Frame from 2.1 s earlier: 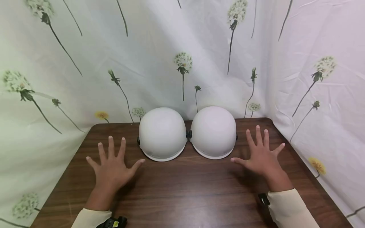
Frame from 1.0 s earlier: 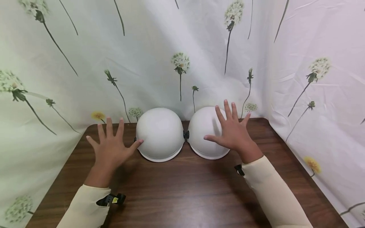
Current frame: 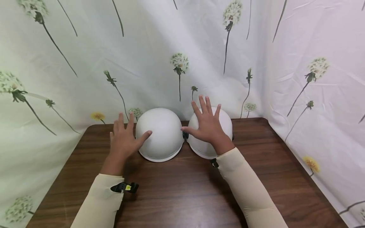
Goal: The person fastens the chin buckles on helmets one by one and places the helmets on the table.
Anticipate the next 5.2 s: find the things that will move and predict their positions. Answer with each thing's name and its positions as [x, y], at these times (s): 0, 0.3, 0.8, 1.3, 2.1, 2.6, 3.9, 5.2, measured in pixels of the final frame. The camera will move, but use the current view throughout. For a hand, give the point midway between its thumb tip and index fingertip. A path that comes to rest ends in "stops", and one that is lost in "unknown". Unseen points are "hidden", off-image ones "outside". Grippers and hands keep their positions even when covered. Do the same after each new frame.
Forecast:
left hand: [134, 122] [134, 120] [139, 122] [143, 124] [149, 128] [146, 128] [143, 126] [141, 122]
right hand: [180, 114] [174, 115] [165, 118] [160, 127] [156, 133] [154, 134] [148, 132] [151, 129]

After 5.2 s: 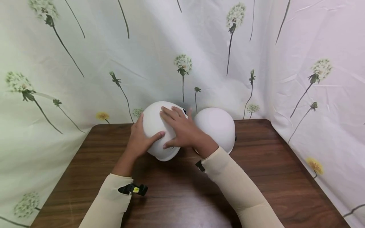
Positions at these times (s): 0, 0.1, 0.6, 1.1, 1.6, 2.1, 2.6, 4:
right hand: [155, 129] [155, 129] [165, 126] [163, 125] [159, 126] [158, 127] [161, 127] [156, 126]

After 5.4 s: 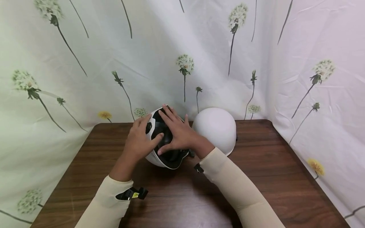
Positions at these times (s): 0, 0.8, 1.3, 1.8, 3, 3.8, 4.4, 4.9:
white helmet with black lining and chin strap: [165, 138] [161, 137] [157, 138] [158, 138] stops
left hand: [149, 123] [137, 125] [129, 128] [130, 130] [127, 132] [137, 126] stops
right hand: [151, 130] [165, 130] [169, 132] [174, 130] [176, 128] [176, 127] [177, 126] [181, 123]

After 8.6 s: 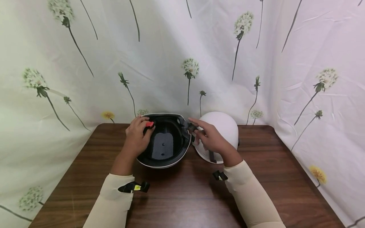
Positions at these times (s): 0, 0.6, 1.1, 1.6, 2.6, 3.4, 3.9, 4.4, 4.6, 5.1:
right hand: [184, 126] [183, 128] [181, 132] [181, 130] [182, 131] [169, 131] [161, 131] [158, 130] [156, 130] [154, 130]

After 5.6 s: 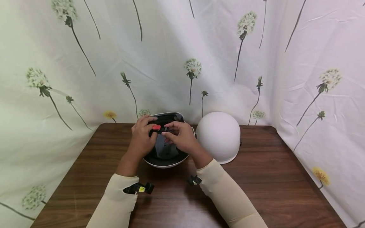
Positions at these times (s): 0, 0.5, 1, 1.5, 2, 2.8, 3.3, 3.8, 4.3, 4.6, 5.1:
left hand: [150, 129] [152, 129] [153, 129] [153, 129] [152, 130] [147, 129] [147, 132] [147, 135] [144, 136] [143, 138] [145, 141]
right hand: [155, 131] [156, 131] [156, 131] [156, 130] [158, 129] [164, 127] [171, 127] [175, 126] stops

